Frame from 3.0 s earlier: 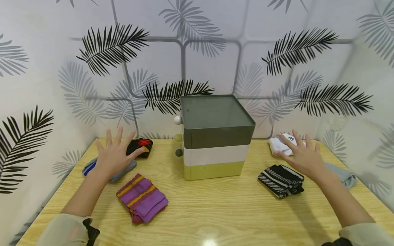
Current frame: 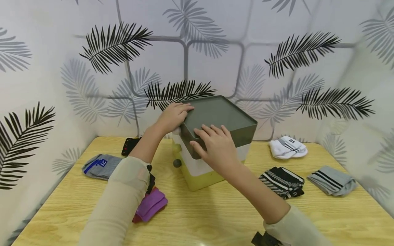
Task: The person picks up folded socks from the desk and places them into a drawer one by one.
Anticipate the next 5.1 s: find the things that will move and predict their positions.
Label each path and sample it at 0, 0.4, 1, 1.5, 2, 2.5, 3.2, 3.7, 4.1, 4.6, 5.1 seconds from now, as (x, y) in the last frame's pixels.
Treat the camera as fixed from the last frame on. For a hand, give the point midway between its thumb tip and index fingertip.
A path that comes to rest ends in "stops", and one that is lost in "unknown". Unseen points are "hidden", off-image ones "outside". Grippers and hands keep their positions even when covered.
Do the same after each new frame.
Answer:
green and white three-drawer organizer: (215, 139) (209, 139) (207, 141) (207, 140) (209, 137) (212, 134) (213, 133) (212, 132) (198, 127) stops
dark green drawer with white knob: (186, 138) (191, 143) (201, 143) (205, 142) (212, 139) (214, 136) stops
left hand: (191, 110) (190, 113) (197, 125) (196, 125) (205, 126) (207, 123) (206, 117) (195, 104) stops
right hand: (194, 136) (201, 139) (216, 140) (214, 133) (221, 128) (223, 125) (224, 124) (225, 125) (224, 125) (214, 144) (208, 135)

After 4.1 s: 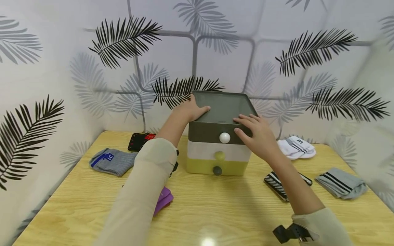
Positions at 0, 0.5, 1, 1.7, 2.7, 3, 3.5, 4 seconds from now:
dark green drawer with white knob: (223, 134) (223, 134) (224, 133) (226, 142) (230, 150) (231, 152) stops
right hand: (233, 124) (222, 143) (216, 133) (218, 147) (222, 161) (223, 163) (224, 168) (224, 169)

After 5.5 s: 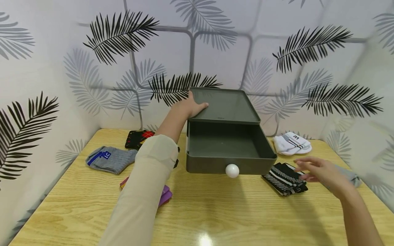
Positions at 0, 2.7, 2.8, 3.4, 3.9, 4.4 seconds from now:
black socks with white stripes: (286, 178) hidden (287, 170) (286, 168) (287, 152) (289, 137)

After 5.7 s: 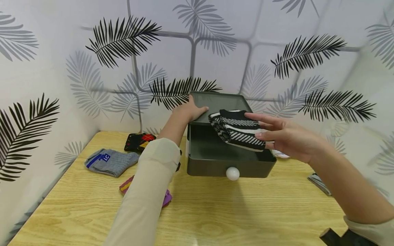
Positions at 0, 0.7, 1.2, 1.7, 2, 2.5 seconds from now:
black socks with white stripes: (237, 129) (217, 147) (207, 148) stops
right hand: (248, 123) (224, 137) (212, 142) (238, 127) (301, 118) (343, 141)

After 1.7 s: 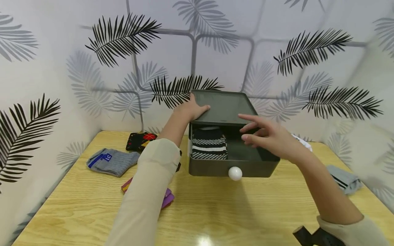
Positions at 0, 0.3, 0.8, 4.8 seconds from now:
gray socks with black stripes: (344, 180) (344, 180) (344, 180) (329, 177)
right hand: (240, 126) (305, 116) (348, 139) (318, 166)

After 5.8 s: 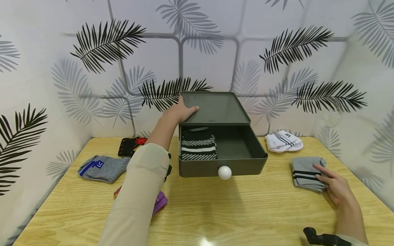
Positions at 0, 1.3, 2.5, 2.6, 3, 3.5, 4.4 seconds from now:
gray socks with black stripes: (308, 174) (303, 157) (251, 138) (247, 139) (233, 143) stops
right hand: (304, 164) (301, 150) (258, 129) (250, 130) (235, 135) (232, 143) (212, 177)

